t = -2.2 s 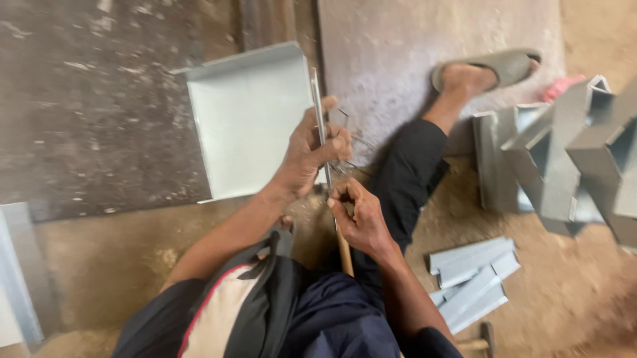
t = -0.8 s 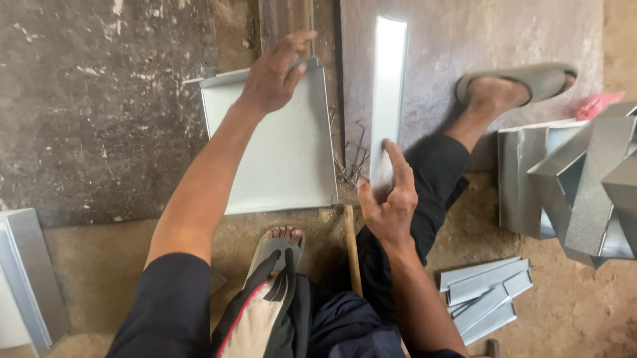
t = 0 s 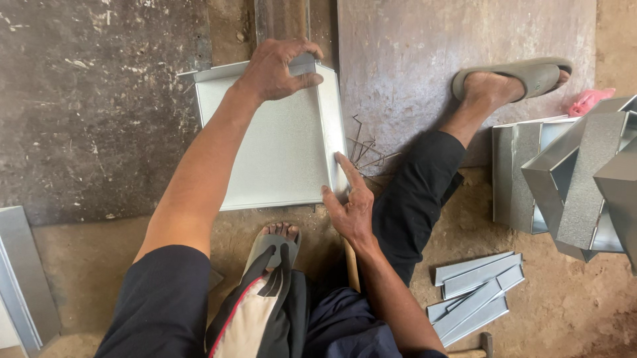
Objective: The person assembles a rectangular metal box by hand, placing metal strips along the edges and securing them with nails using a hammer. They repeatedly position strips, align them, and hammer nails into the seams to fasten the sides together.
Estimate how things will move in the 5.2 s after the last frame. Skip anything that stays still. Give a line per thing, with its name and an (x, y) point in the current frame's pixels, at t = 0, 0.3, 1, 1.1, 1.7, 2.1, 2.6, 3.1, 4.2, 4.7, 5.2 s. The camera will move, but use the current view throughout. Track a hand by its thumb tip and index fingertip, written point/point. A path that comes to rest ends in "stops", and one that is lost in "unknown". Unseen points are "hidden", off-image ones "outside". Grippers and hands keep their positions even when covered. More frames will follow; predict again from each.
square sheet-metal tray: (267, 137) (267, 137) (266, 136) (264, 136) (261, 141) (261, 140) (261, 149) (259, 152) (249, 154) (255, 152) (270, 145)
folded metal strip: (333, 129) (333, 132) (315, 139) (313, 135) (314, 132) (313, 132) (318, 141) (315, 146) (309, 146) (314, 145) (326, 143)
left hand: (335, 84)/(329, 55) (331, 83)/(325, 59) (325, 70)/(315, 38) (321, 69)/(310, 34) (327, 193)/(301, 146) (318, 189)/(295, 141) (326, 181)/(302, 140) (326, 180)/(303, 138) (322, 179)/(299, 136) (327, 186)/(306, 138) (325, 191)/(315, 145)
right hand: (327, 191)/(341, 155) (326, 192)/(341, 158) (313, 174)/(314, 148) (307, 169)/(308, 146) (330, 151)/(313, 141) (333, 159)/(322, 153) (328, 207)/(331, 202) (324, 214)/(328, 210) (315, 208)/(326, 196) (319, 208)/(330, 201) (323, 213)/(332, 206)

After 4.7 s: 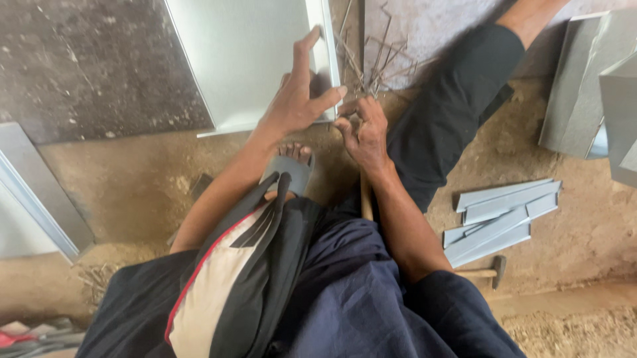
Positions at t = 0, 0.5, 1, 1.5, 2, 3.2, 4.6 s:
square sheet-metal tray: (249, 48) (268, 39) (264, 43) (261, 39) (260, 43) (249, 28) (246, 37)
folded metal strip: (324, 38) (341, 36) (333, 39) (330, 35) (331, 34) (324, 30) (321, 19)
wooden-handled hammer: (366, 194) (366, 194) (366, 194) (393, 166) (418, 146) (380, 151) (388, 156)
left hand: (340, 93)/(314, 28) (338, 102)/(326, 39) (345, 98)/(351, 63) (340, 84)/(340, 74) (343, 84)/(343, 73) (326, 72)/(341, 49) (318, 94)/(309, 99)
right hand: (330, 121)/(344, 113) (336, 128)/(346, 119) (332, 125)/(348, 107) (375, 145)/(376, 153) (370, 166)/(366, 152) (348, 132)/(354, 106) (326, 121)/(329, 112)

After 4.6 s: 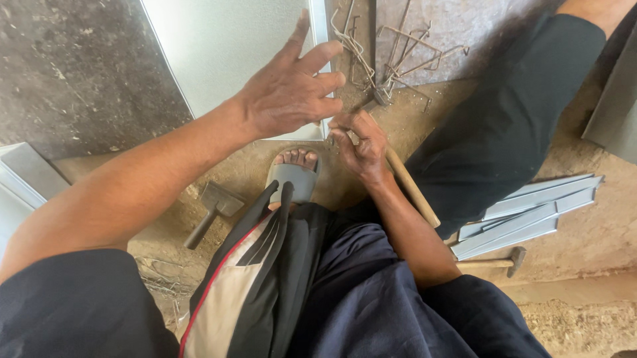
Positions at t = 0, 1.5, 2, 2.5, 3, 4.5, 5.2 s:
square sheet-metal tray: (234, 48) (230, 25) (230, 25) (234, 15) (232, 25) (233, 30) (232, 14)
folded metal strip: (318, 32) (329, 32) (329, 32) (335, 24) (340, 40) (329, 40) (331, 19)
wooden-handled hammer: (401, 171) (396, 154) (407, 120) outside outside outside (386, 122)
left hand: (322, 103)/(313, 109) (334, 105)/(320, 104) outside outside outside outside outside
right hand: (333, 130)/(336, 122) (370, 158)/(374, 130) (386, 125)/(392, 116) outside (360, 2)/outside outside (379, 116)/(380, 95)

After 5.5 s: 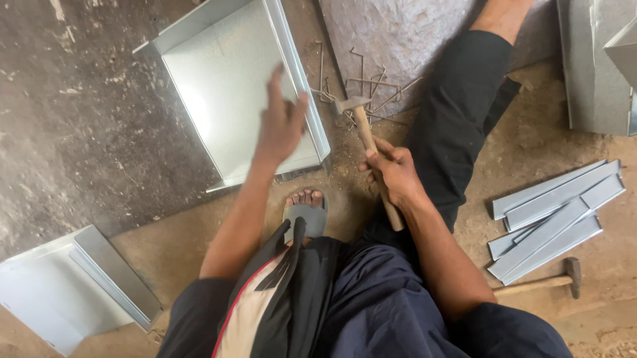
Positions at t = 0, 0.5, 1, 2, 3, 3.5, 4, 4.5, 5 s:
square sheet-metal tray: (237, 92) (236, 96) (237, 95) (234, 96) (234, 97) (238, 101) (244, 109) (239, 113) (241, 108)
folded metal strip: (300, 80) (296, 79) (295, 78) (293, 78) (296, 77) (300, 86) (306, 96) (304, 93) (301, 90)
wooden-handled hammer: (374, 157) (348, 112) (354, 103) (349, 112) (378, 196) stops
left hand: (301, 88)/(276, 59) (312, 118)/(289, 72) (311, 119)/(288, 71) (309, 118)/(289, 72) (318, 119)/(291, 64) (320, 117)/(293, 67) (328, 119)/(284, 73) (318, 129)/(287, 82) (318, 128)/(293, 78)
right hand: (367, 151)/(365, 138) (348, 118)/(340, 107) (353, 112)/(352, 94) (350, 109)/(345, 99) (358, 163)/(368, 132) (344, 98)/(343, 94) (336, 162)/(337, 143) (331, 165)/(326, 147) (328, 161)/(327, 144)

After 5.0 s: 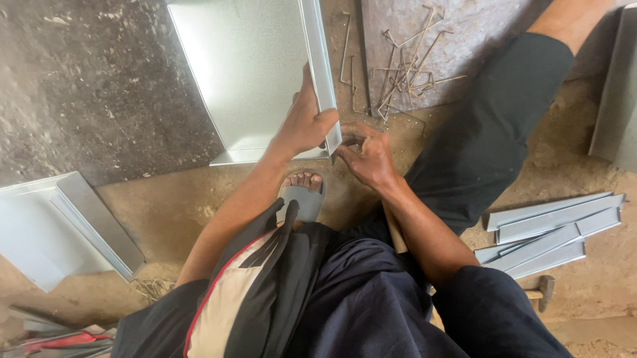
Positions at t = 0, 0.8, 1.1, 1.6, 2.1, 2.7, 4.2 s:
square sheet-metal tray: (251, 72) (252, 62) (252, 71) (251, 57) (251, 57) (255, 59) (243, 62)
folded metal strip: (320, 65) (322, 54) (326, 65) (320, 40) (320, 40) (323, 53) (314, 56)
wooden-handled hammer: (394, 227) (365, 118) (380, 200) (369, 277) (369, 277) (369, 277) (376, 173)
dark T-shaped metal block: hidden hidden hidden (217, 233) (226, 218) (261, 125) (295, 127)
left hand: (332, 111)/(314, 49) (343, 109)/(321, 34) (348, 104)/(317, 31) (224, 202)/(211, 186) (233, 214)/(225, 203) (271, 118)/(258, 98) (311, 114)/(317, 82)
right hand: (337, 147)/(339, 129) (364, 100)/(371, 64) (378, 170)/(389, 138) (356, 134)/(360, 113) (366, 128)/(364, 117) (321, 132)/(337, 88) (379, 169)/(382, 189)

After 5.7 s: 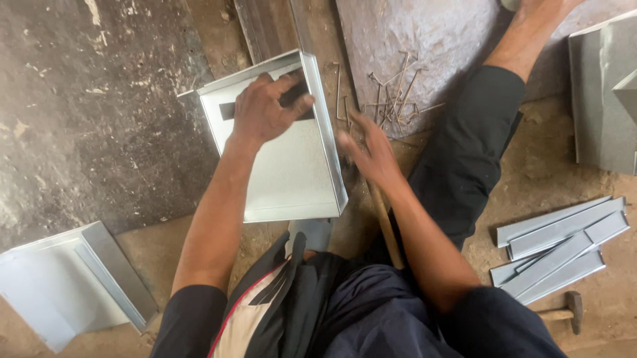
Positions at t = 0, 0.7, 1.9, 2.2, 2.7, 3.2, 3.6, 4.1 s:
square sheet-metal tray: (276, 144) (274, 143) (271, 139) (271, 139) (261, 128) (194, 98) (266, 116) (265, 118)
folded metal strip: (326, 131) (325, 132) (326, 120) (326, 120) (315, 123) (92, 99) (202, 128) (210, 136)
wooden-handled hammer: (378, 204) (365, 138) (373, 217) stops
dark T-shaped metal block: (279, 95) (278, 98) (225, 272) (238, 271) stops
left hand: (312, 101)/(298, 77) (315, 102)/(298, 83) (227, 255)/(220, 245) (208, 242)/(195, 232) (316, 126)/(317, 132) (118, 105)/(95, 88) (212, 131)/(203, 130) (195, 158)/(177, 146)
right hand: (340, 142)/(352, 116) (382, 140)/(378, 159) (375, 180)/(393, 155) (396, 186)/(406, 166) (391, 182)/(392, 171) (374, 151)/(357, 151) (345, 150)/(344, 144) (338, 110)/(341, 111)

